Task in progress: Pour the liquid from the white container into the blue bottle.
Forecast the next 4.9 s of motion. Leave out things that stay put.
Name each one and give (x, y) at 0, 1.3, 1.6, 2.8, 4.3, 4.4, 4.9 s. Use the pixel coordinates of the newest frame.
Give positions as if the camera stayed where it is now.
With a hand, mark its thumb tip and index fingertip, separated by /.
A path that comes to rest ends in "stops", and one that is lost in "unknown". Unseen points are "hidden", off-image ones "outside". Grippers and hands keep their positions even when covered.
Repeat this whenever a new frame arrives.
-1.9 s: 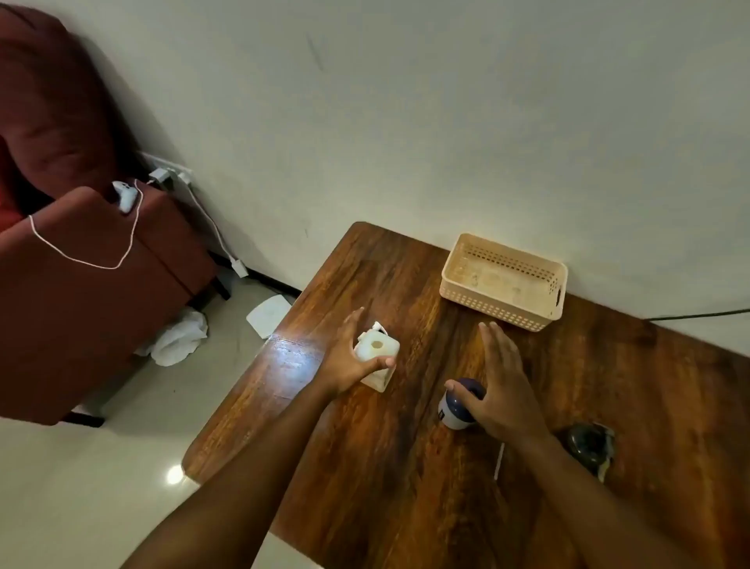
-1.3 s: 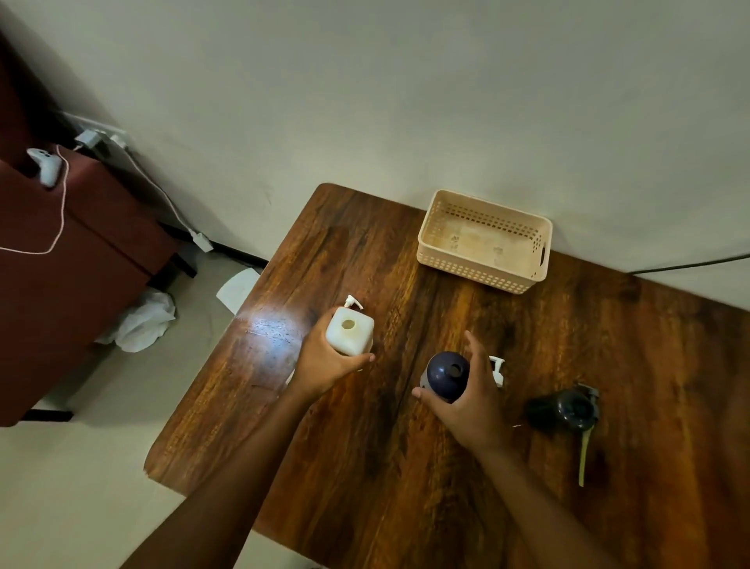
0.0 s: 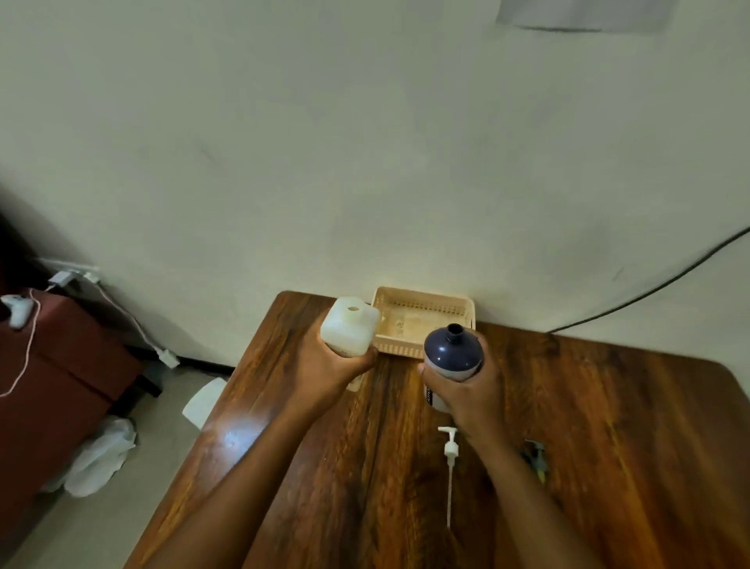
white square plastic bottle: (349, 336) (576, 122) (592, 108) (657, 51) (698, 3) outside outside
blue bottle with grey label: (451, 365) (697, 221) (715, 217) (749, 209) outside outside outside
left hand: (377, 354)/(354, 321) (591, 197)/(588, 65) (585, 185)/(605, 54) (603, 153)/(661, 8) (614, 116)/outside (615, 115)/outside (621, 106)/outside
right hand: (417, 371)/(454, 330) (626, 210)/(712, 128) (642, 206)/(723, 123) (667, 181)/outside (687, 165)/outside stops

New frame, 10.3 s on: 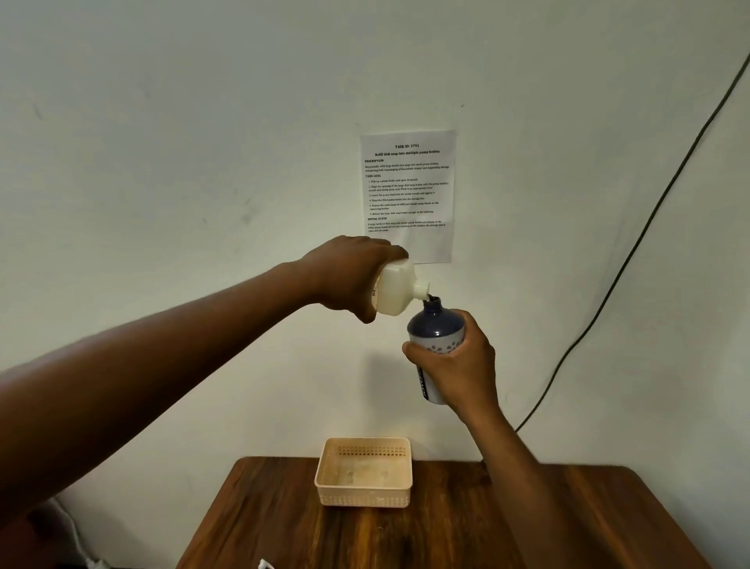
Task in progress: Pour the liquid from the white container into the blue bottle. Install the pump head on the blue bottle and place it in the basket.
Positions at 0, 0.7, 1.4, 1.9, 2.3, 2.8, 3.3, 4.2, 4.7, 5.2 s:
white square plastic bottle: (384, 285) (382, 295) (318, 389) (279, 494) (267, 552) outside stops
blue bottle with grey label: (436, 351) (434, 348) (386, 384) (349, 425) (331, 440) (331, 449) (385, 445) (470, 477) (438, 468) (386, 434)
small white pump head with thin tube: hidden hidden outside outside outside outside outside outside outside (336, 438)
left hand: (371, 315)/(399, 268) (380, 327)/(392, 282) (343, 409)/(326, 361) (296, 517)/(282, 473) outside/(262, 533) outside/(260, 562) (341, 551)/(317, 486) outside/(411, 567) (394, 568)/(392, 554) (345, 439)/(341, 418)
right hand: (406, 342)/(441, 310) (402, 340)/(438, 308) (352, 383)/(388, 343) (318, 431)/(353, 390) (305, 450)/(334, 409) (304, 457)/(335, 417) (357, 453)/(388, 413) (445, 485)/(471, 446) (411, 478)/(437, 437) (357, 443)/(386, 401)

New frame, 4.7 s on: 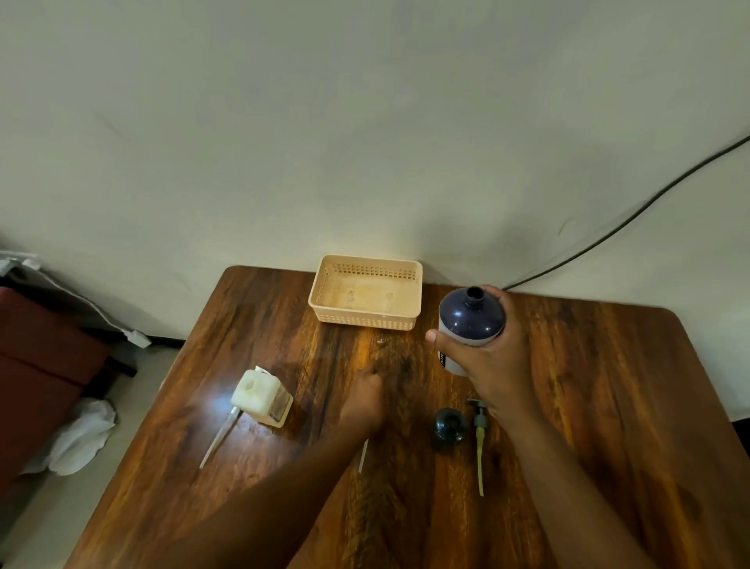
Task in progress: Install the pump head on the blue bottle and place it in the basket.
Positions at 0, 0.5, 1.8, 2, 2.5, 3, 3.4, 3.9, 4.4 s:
blue bottle with grey label: (469, 330) (398, 289) (398, 246) (402, 239) (428, 219) (439, 214) (438, 208) (453, 203) (464, 195)
small white pump head with thin tube: (366, 443) (324, 273) outside outside outside outside (466, 6) outside outside
left hand: (392, 393)/(391, 378) (338, 274)/(333, 245) outside outside (478, 39)/outside (475, 53)/outside (498, 75)/(443, 54) (518, 43)/(459, 34) (483, 11)/outside
right hand: (428, 338)/(475, 287) (347, 300)/(404, 234) (338, 234)/(407, 170) (342, 224)/(411, 159) (369, 189)/(437, 138) (369, 182)/(449, 124) (369, 175)/(455, 119) (382, 164)/(475, 99) (391, 156)/(485, 87)

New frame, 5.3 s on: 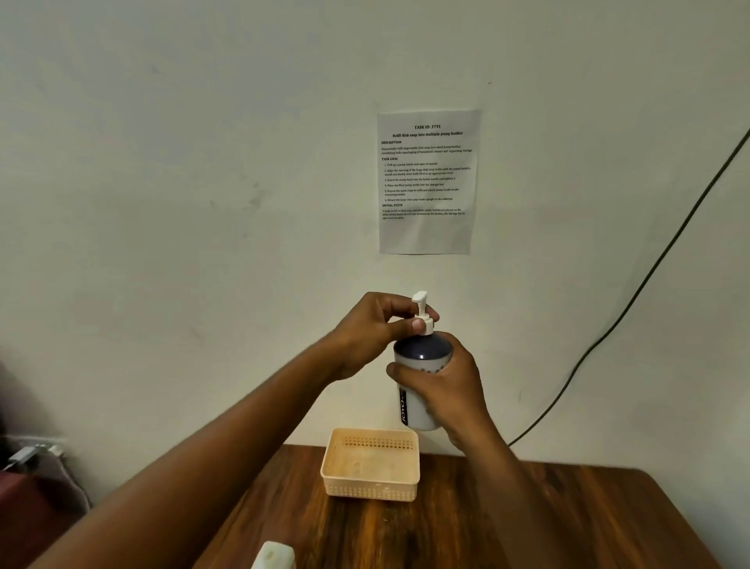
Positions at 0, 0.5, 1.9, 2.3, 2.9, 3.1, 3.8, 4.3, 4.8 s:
blue bottle with grey label: (422, 377) (424, 377) (354, 397) (342, 411) (341, 439) (341, 439) (345, 445) stops
small white pump head with thin tube: (422, 318) (420, 313) (351, 364) (343, 391) (341, 424) stops
left hand: (422, 319)/(433, 318) (432, 321)/(423, 327) (319, 388)/(306, 354) (313, 408)/(299, 378) (307, 436)/(297, 414) (305, 442)/(295, 420) (292, 465)/(281, 442) (288, 563)/(258, 508) outside/(273, 551)
right hand: (390, 363)/(421, 334) (389, 362)/(421, 331) (333, 398)/(354, 367) (328, 422)/(342, 390) (329, 452)/(343, 424) (331, 450)/(343, 423) (323, 457)/(349, 428) (312, 518)/(339, 466) (317, 552)/(343, 491)

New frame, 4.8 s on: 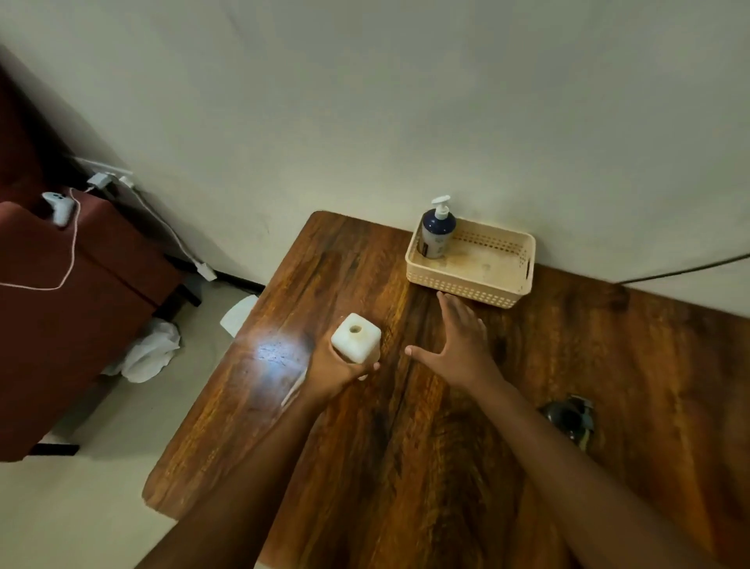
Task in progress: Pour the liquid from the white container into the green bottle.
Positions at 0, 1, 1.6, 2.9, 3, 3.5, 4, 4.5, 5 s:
white square plastic bottle: (356, 345) (457, 353) (480, 324) outside outside outside outside outside outside
dark green bottle: (565, 419) (565, 419) (604, 385) outside outside outside outside outside outside
left hand: (377, 369)/(354, 328) (487, 379)/(453, 333) (514, 352)/(486, 297) outside outside outside outside outside outside
right hand: (406, 344)/(443, 289) (527, 441)/(575, 392) (562, 385)/(612, 347) outside outside outside outside outside outside

